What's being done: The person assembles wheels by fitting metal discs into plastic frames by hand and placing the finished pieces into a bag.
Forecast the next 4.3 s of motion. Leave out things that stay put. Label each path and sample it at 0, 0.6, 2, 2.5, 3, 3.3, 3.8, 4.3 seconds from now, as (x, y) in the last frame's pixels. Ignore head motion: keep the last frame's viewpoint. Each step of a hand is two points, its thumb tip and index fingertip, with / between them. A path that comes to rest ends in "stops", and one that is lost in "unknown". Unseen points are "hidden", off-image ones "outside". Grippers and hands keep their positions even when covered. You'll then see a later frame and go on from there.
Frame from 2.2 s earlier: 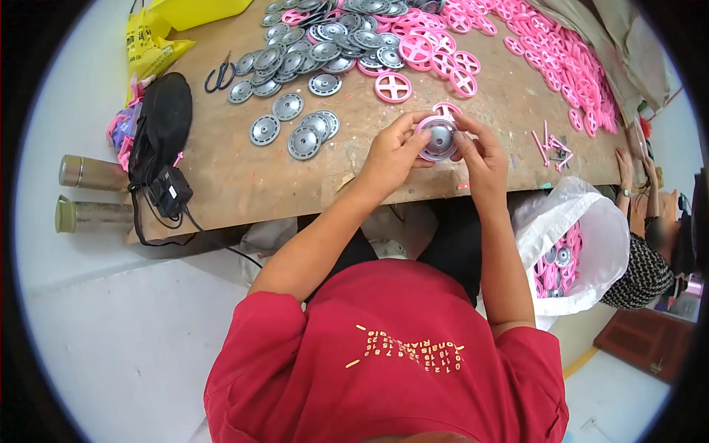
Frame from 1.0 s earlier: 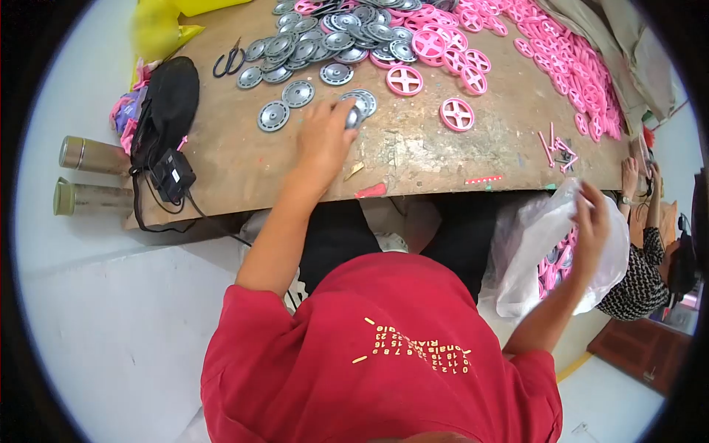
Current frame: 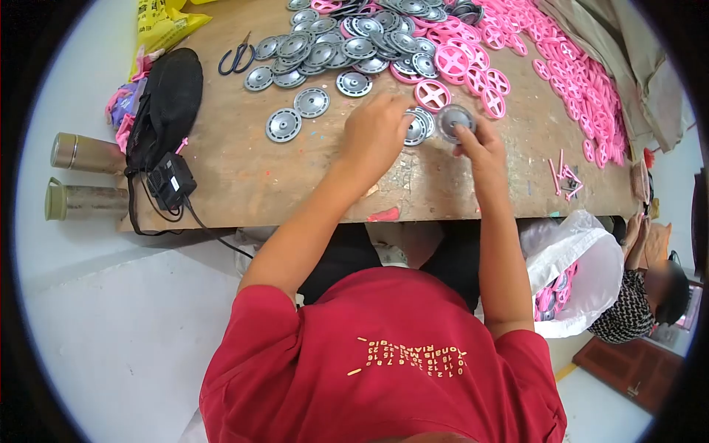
gray metal disc: (455, 123) (503, 160) (481, 165) (601, 273) hidden hidden hidden hidden
gray metal disc: (412, 128) (412, 128) (412, 128) (412, 128) (403, 137) (397, 142) (422, 146) (460, 161)
pink plastic wheel frame: (432, 95) (432, 95) (475, 156) (601, 273) hidden hidden hidden hidden
pink plastic wheel frame: (476, 138) (476, 138) hidden (477, 141) (444, 121) (348, 105) (419, 141) (452, 151)
left hand: (408, 122)/(412, 109) (421, 81)/(425, 73) (473, 175)/(472, 145) (469, 176)/(478, 165) (443, 144)/(438, 138) (331, 107)/(334, 103) (408, 137)/(408, 126) (444, 165)/(443, 140)
right hand: (458, 126)/(455, 119) (507, 166)/(506, 151) (498, 174)/(497, 151) (609, 280)/(616, 270) (510, 124)/(508, 115) (411, 143)/(413, 119) (444, 142)/(446, 127) (474, 158)/(470, 146)

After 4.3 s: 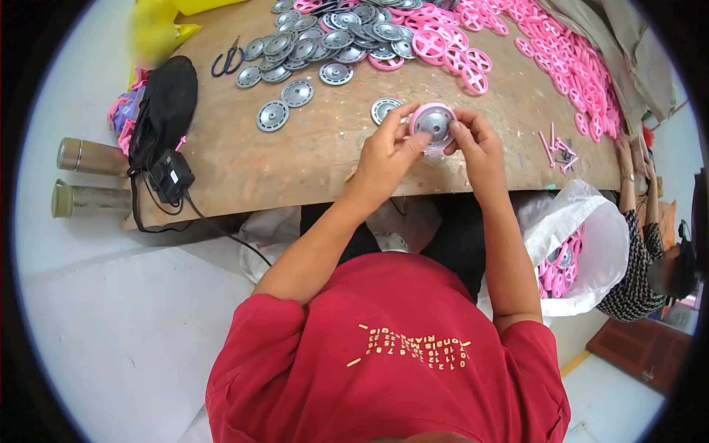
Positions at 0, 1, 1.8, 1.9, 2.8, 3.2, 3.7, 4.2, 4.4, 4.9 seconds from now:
gray metal disc: (387, 111) (387, 111) (416, 128) (423, 122) (443, 116) (419, 132) (420, 146) (446, 142) (545, 187) hidden
pink plastic wheel frame: (385, 61) (389, 60) (366, 93) (367, 91) (428, 137) (417, 134) (421, 145) (446, 144) (543, 186) hidden
left hand: (421, 134)/(419, 111) (396, 76)/(398, 69) (353, 99)/(351, 98) (348, 94)/(351, 95) (410, 135)/(412, 123) (403, 129)/(407, 120) (409, 137)/(412, 122) (433, 153)/(433, 133) (424, 149)/(422, 122) (356, 121)/(357, 102)
right hand: (452, 125)/(447, 116) (565, 187)/(565, 172) (414, 129)/(412, 102) (425, 125)/(425, 104) (456, 119)/(458, 113) (436, 132)/(437, 113) (435, 146)/(433, 134) (461, 154)/(462, 135) (556, 200)/(561, 183) (568, 142)/(570, 128)

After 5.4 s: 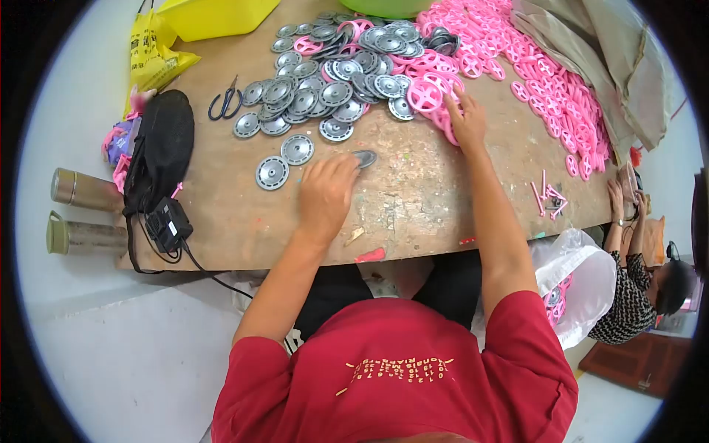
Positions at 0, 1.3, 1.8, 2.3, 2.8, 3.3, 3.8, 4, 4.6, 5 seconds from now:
gray metal disc: (362, 158) (374, 203) (391, 191) (422, 206) (436, 211) (447, 220) (589, 288) hidden hidden hidden
pink plastic wheel frame: hidden (357, 196) (387, 197) (420, 211) (436, 217) (447, 226) (589, 289) hidden hidden hidden
pink plastic wheel frame: hidden (350, 151) (350, 151) (350, 151) (350, 151) (350, 151) (350, 151) (350, 151) (350, 147) (331, 139)
left hand: (356, 176)/(356, 164) (355, 209)/(347, 177) (380, 202)/(380, 182) (416, 222)/(413, 187) (428, 228)/(429, 204) (429, 232)/(433, 214) (379, 182)/(370, 158) (349, 148)/(337, 125) (336, 139)/(339, 109) (318, 138)/(328, 107)
right hand: (446, 99)/(457, 87) (388, 204)/(388, 202) (412, 193)/(409, 181) (442, 210)/(440, 195) (454, 226)/(451, 205) (464, 231)/(459, 215) (599, 299)/(600, 288) (589, 280)/(596, 266) (424, 110)/(423, 100) (399, 83)/(408, 68)

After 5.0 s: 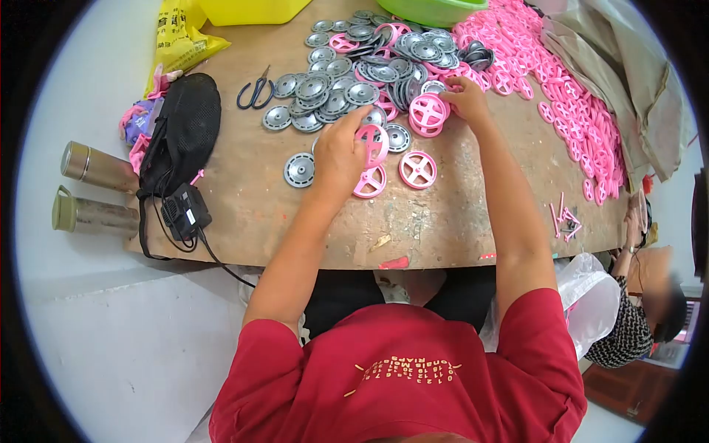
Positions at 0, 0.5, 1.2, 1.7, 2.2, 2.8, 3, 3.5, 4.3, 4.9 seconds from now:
pink plastic wheel frame: (370, 144) (384, 176) (446, 232) (452, 229) (455, 229) (580, 321) hidden hidden hidden hidden
gray metal disc: (434, 89) (448, 111) (448, 233) (453, 231) (456, 231) (580, 321) hidden hidden hidden hidden
left hand: (355, 141)/(369, 110) (369, 179)/(370, 167) (437, 236)/(443, 215) (444, 246)/(446, 216) (447, 240)/(450, 219) (403, 232)/(404, 203) (359, 225)/(359, 201) (356, 225)/(362, 206) outside unknown
right hand: (435, 93)/(443, 79) (460, 123)/(461, 115) (466, 230)/(458, 214) (468, 242)/(469, 218) (473, 243)/(473, 222) (601, 328)/(613, 317) (583, 365)/(612, 341) (597, 397)/(628, 387) (613, 386)/(638, 375) unknown

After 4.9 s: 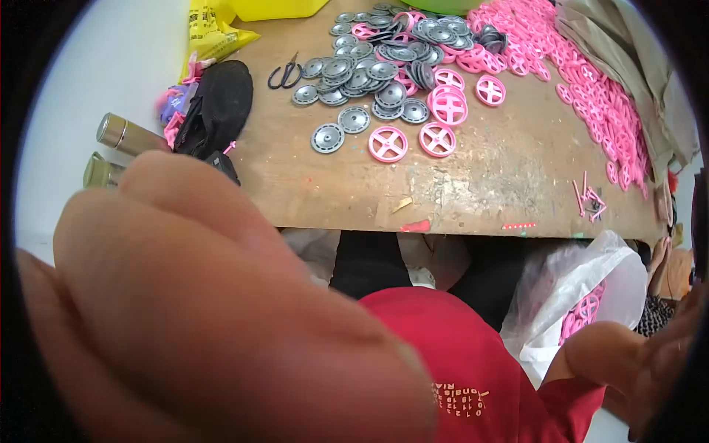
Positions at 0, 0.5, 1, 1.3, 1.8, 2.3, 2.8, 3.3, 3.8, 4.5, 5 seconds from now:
pink plastic wheel frame: (388, 144) (388, 144) (388, 144) (388, 144) (388, 142) (392, 141) (402, 122) (457, 179) (478, 196) hidden hidden
pink plastic wheel frame: (436, 140) (436, 140) (436, 140) (436, 140) (436, 140) (436, 140) (436, 140) (436, 140) (436, 140) (432, 141) (419, 142)
gray metal disc: hidden hidden hidden hidden hidden (425, 74) (448, 87) (458, 183) (480, 198) hidden hidden

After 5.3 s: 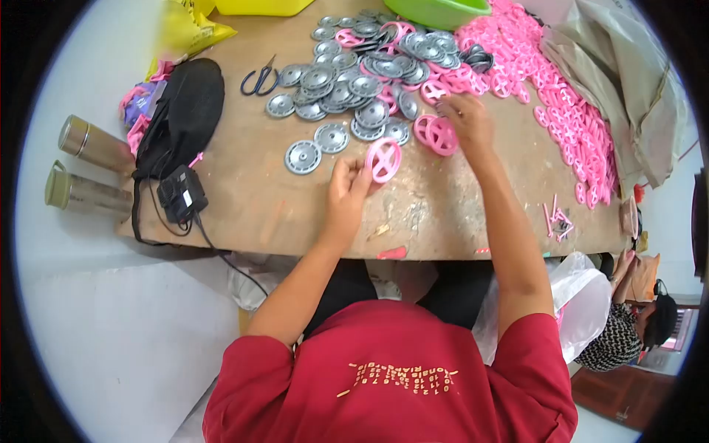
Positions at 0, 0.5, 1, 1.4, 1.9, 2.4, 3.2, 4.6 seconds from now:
pink plastic wheel frame: (383, 161) (431, 207) (457, 214) (572, 263) hidden hidden hidden hidden
pink plastic wheel frame: (442, 136) (442, 136) (442, 136) (442, 136) (440, 153) (388, 173) (426, 203) hidden
pink plastic wheel frame: hidden (440, 141) (440, 141) (440, 141) (440, 141) (440, 141) (440, 141) (449, 172)
gray metal disc: (449, 107) (436, 213) (460, 220) (574, 264) hidden hidden hidden hidden
gray metal disc: (407, 104) (407, 104) (407, 104) (407, 104) (407, 104) (402, 98) (428, 207) hidden
left hand: (371, 166)/(372, 165) (422, 208)/(425, 191) (454, 231)/(451, 202) (445, 210)/(444, 177) (436, 159)/(426, 132) (379, 177)/(375, 163) (419, 201)/(426, 185) (442, 177)/(444, 161)
right hand: (446, 108)/(446, 98) (453, 207)/(457, 185) (474, 226)/(475, 207) (578, 277)/(586, 263) (543, 201)/(543, 186) (415, 113)/(412, 95) (441, 201)/(437, 188) (479, 145)/(477, 130)

